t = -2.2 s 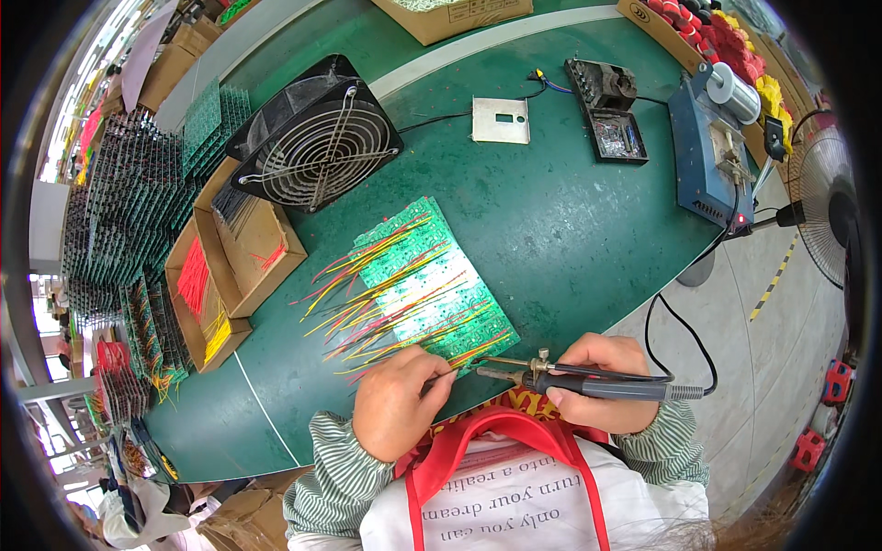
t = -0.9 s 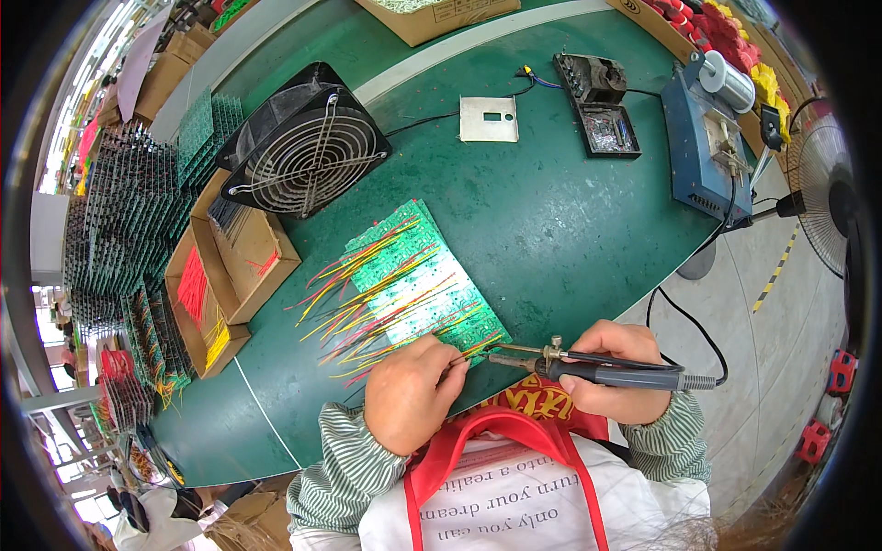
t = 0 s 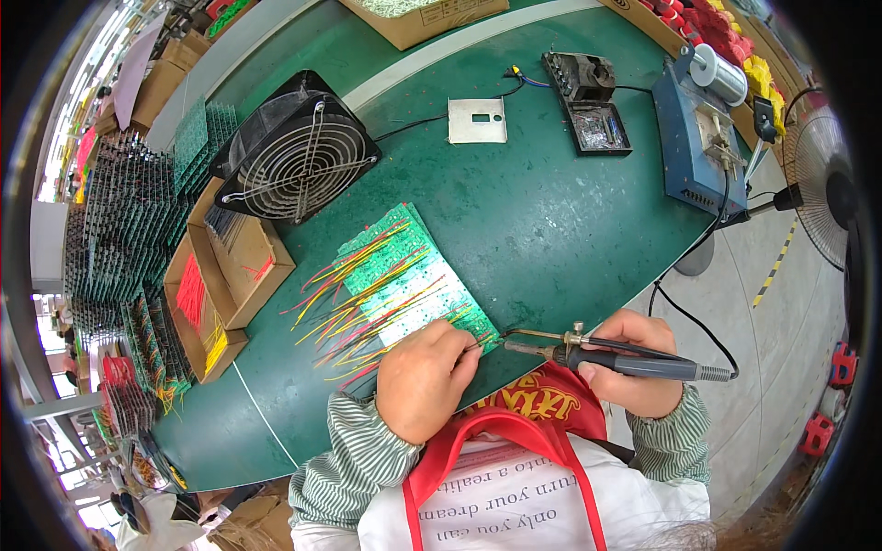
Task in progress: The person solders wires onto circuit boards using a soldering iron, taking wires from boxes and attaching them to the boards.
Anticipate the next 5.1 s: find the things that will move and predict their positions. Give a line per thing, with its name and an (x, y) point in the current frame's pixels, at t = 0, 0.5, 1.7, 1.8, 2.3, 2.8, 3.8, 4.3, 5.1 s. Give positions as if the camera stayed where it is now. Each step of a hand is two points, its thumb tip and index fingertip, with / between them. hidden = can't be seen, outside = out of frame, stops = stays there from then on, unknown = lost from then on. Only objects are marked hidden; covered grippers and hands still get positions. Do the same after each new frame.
grey soldering iron with solder feeder: (613, 361) (619, 359) (599, 327) (599, 329) (593, 329) (597, 316) (560, 271) (557, 275) (567, 279)
thin black wires: (470, 347) (474, 348) (441, 328) (437, 326) (443, 329) (437, 328) hidden hidden hidden
bunch of short red wires: (262, 270) (262, 270) (262, 270) (262, 270) (262, 270) (262, 270) (262, 270) (253, 250) (255, 259)
left hand: (474, 353)/(467, 347) (475, 354)/(469, 348) (444, 331)/(434, 322) (447, 330)/(436, 325) (452, 330)/(443, 325) (446, 330)/(437, 323) (283, 278)/(277, 274) (273, 266)/(269, 264) (276, 268)/(276, 268)
right hand: (583, 368)/(599, 353) (588, 363)/(602, 347) (566, 333)/(580, 316) (567, 338)/(580, 320) (563, 336)/(577, 320) (567, 323)/(580, 305) (534, 284)/(553, 268) (529, 285)/(546, 268) (543, 290)/(556, 272)

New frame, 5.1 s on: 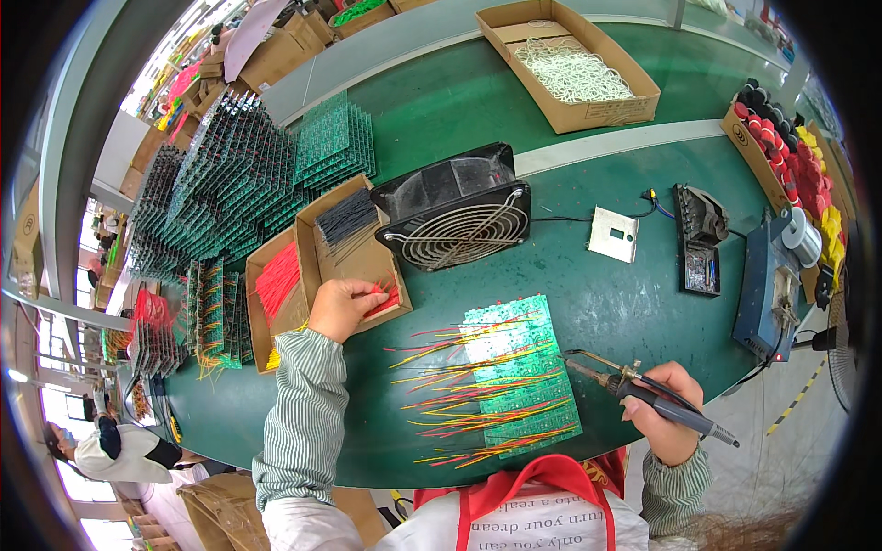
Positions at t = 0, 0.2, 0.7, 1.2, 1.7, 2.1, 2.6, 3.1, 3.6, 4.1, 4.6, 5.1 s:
grey soldering iron with solder feeder: (648, 397) (649, 398) (651, 399) (649, 394) (637, 389) (596, 382) (560, 394) (589, 381) (595, 378) (600, 376) (598, 369) (618, 368)
bunch of short red wires: (376, 289) (366, 282) (363, 271) (359, 259) (354, 267) (507, 399) (539, 429) (455, 343) (452, 342) (444, 331) (478, 334) (474, 318)
left hand: (381, 297)/(379, 296) (370, 287)/(369, 282) (359, 281)/(357, 280) (364, 264)/(367, 262) (358, 274)/(361, 269) (500, 414)/(503, 400) (522, 436)/(529, 427) (461, 350)/(457, 345) (463, 353)/(456, 348) (453, 342)/(448, 336) (484, 345)/(477, 339) (478, 330)/(471, 327)
right hand: (628, 401)/(641, 388) (628, 402)/(642, 389) (633, 402)/(647, 389) (627, 397)/(641, 384) (611, 391)/(625, 374) (569, 386)/(580, 366) (530, 394)/(546, 370) (555, 383)/(567, 364) unknown

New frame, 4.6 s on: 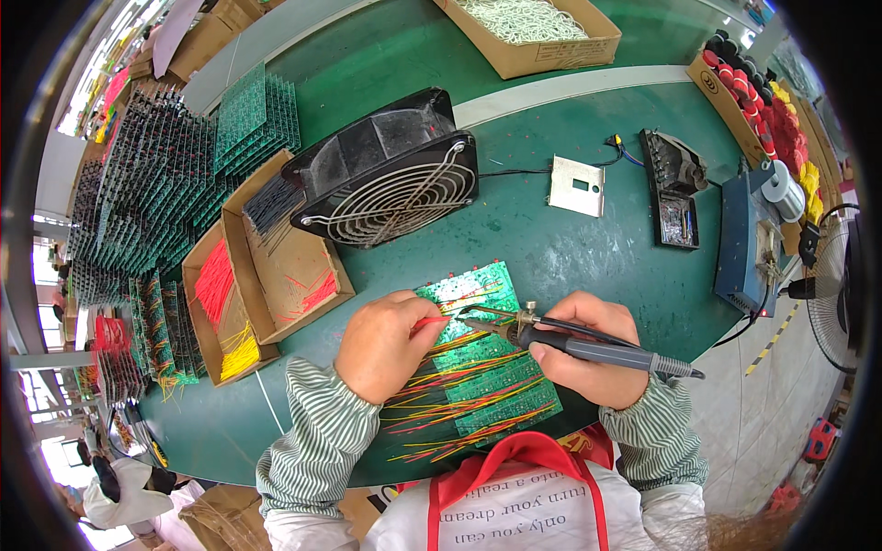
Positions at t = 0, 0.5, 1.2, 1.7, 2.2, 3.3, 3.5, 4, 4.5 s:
grey soldering iron with solder feeder: (575, 346) (598, 345) (602, 336) (621, 334) (623, 330) (563, 383) (564, 381) (591, 378) (591, 376)
bunch of short red wires: (429, 322) (418, 309) (452, 311) (475, 301) (476, 299) (420, 365) (421, 365) (443, 358) (443, 355)
left hand: (439, 325)/(431, 320) (430, 312)/(422, 309) (461, 315)/(452, 314) (479, 306)/(474, 297) (482, 304)/(477, 297) (430, 366)/(422, 362) (431, 366)/(423, 361) (450, 361)/(443, 353) (451, 358)/(445, 350)
right hand: (537, 351)/(548, 331) (564, 349)/(578, 329) (569, 343)/(579, 322) (589, 335)/(600, 318) (591, 333)/(602, 314) (528, 394)/(538, 371) (530, 390)/(542, 369) (557, 384)/(571, 367) (556, 381)/(570, 362)

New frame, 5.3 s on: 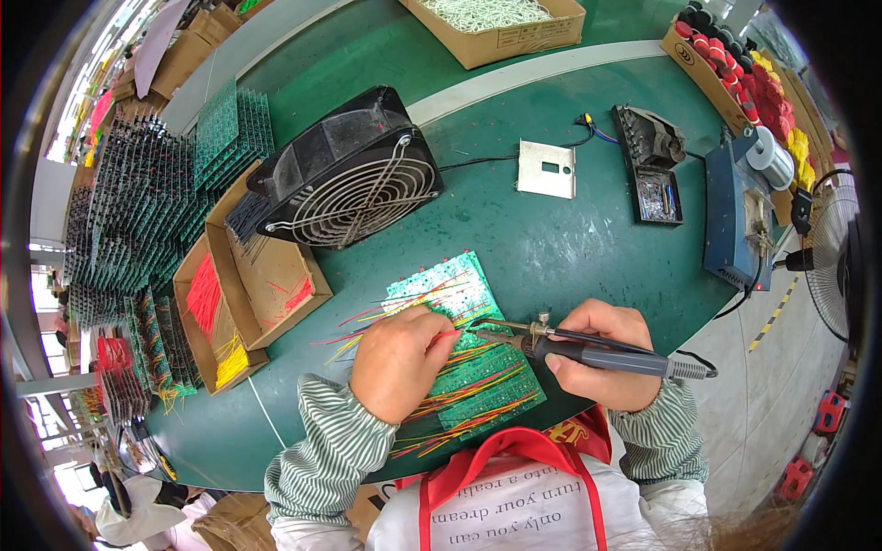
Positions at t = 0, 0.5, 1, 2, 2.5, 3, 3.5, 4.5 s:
grey soldering iron with solder feeder: (587, 354) (598, 357) (587, 356) (611, 350) (618, 351) (600, 355) (595, 393) (560, 402)
bunch of short red wires: (445, 335) (441, 336) (440, 337) (467, 324) hidden hidden hidden (415, 388)
left hand: (452, 340)/(444, 333) (447, 339)/(441, 332) (446, 340)/(441, 333) (472, 328)/(464, 321) (434, 324)/(434, 318) (330, 337)/(317, 321) (301, 373)/(297, 358) (426, 389)/(419, 387)
right hand: (554, 361)/(566, 342) (561, 362)/(575, 343) (554, 363)/(566, 344) (577, 353)/(587, 334) (571, 356)/(577, 331) (570, 375)/(575, 346) (557, 412)/(565, 387) (524, 412)/(535, 390)

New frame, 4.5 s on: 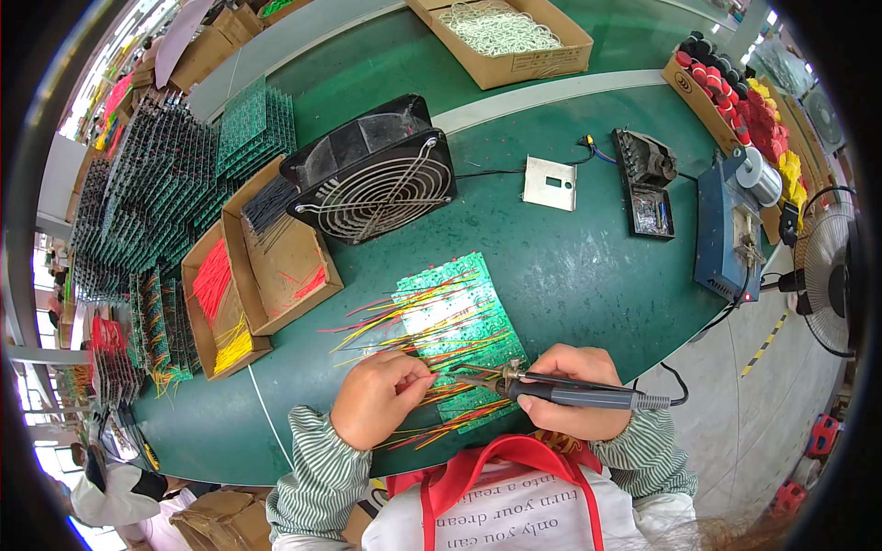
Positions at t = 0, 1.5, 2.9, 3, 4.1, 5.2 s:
grey soldering iron with solder feeder: (558, 393) (590, 384) (621, 372) (621, 372) (570, 424) (587, 417)
bunch of short red wires: (418, 380) (446, 364) (490, 347) (489, 346) (431, 407) (460, 398)
left hand: (428, 382)/(421, 380) (449, 373)/(441, 370) (493, 350)/(485, 347) (494, 350)/(486, 347) (443, 408)/(435, 405) (464, 402)/(458, 398)
right hand: (524, 402)/(535, 381) (557, 391)/(571, 373) (589, 376)/(603, 361) (588, 376)/(602, 360) (537, 433)/(546, 417) (554, 426)/(567, 408)

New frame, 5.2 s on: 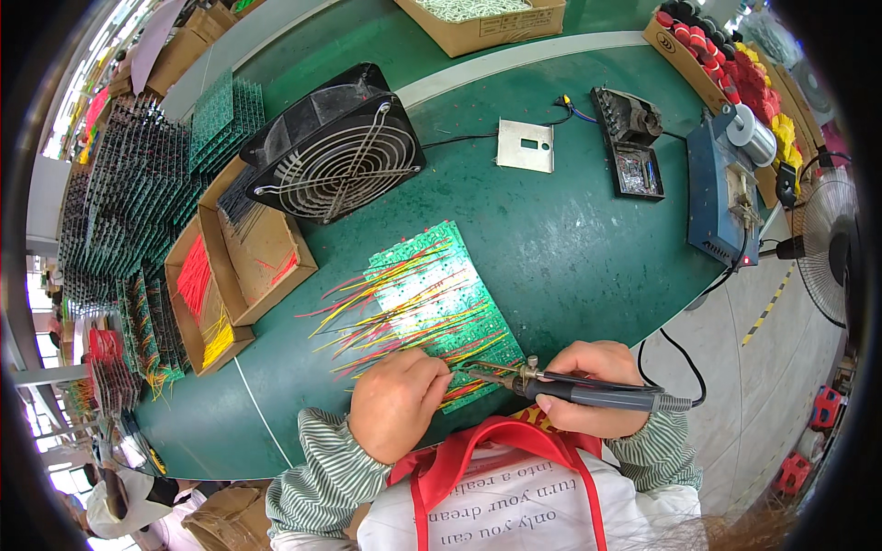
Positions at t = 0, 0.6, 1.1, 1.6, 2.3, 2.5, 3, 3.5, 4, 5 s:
grey soldering iron with solder feeder: (576, 393) (610, 362) (601, 346) (599, 339) (609, 348) (615, 358) (618, 409) (570, 431) (574, 429) (596, 420)
few short red wires: (284, 269) (284, 269) (284, 269) (267, 248) (264, 243) (279, 262) (455, 416) (428, 416) (429, 414) (461, 407)
left hand: (446, 380)/(440, 376) (347, 349)/(342, 344) (300, 262)/(292, 261) (286, 257)/(283, 258) (278, 251)/(275, 253) (280, 280)/(279, 280) (444, 415)/(438, 408) (437, 414)/(430, 408) (438, 414)/(431, 408) (461, 404)/(453, 402)
right hand: (541, 403)/(554, 383) (574, 370)/(589, 349) (566, 353)/(580, 336) (564, 347)/(578, 327) (575, 356)/(589, 336) (578, 362)/(594, 340) (579, 418)/(596, 397) (536, 438)/(547, 423) (538, 437)/(552, 421) (563, 430)/(575, 411)

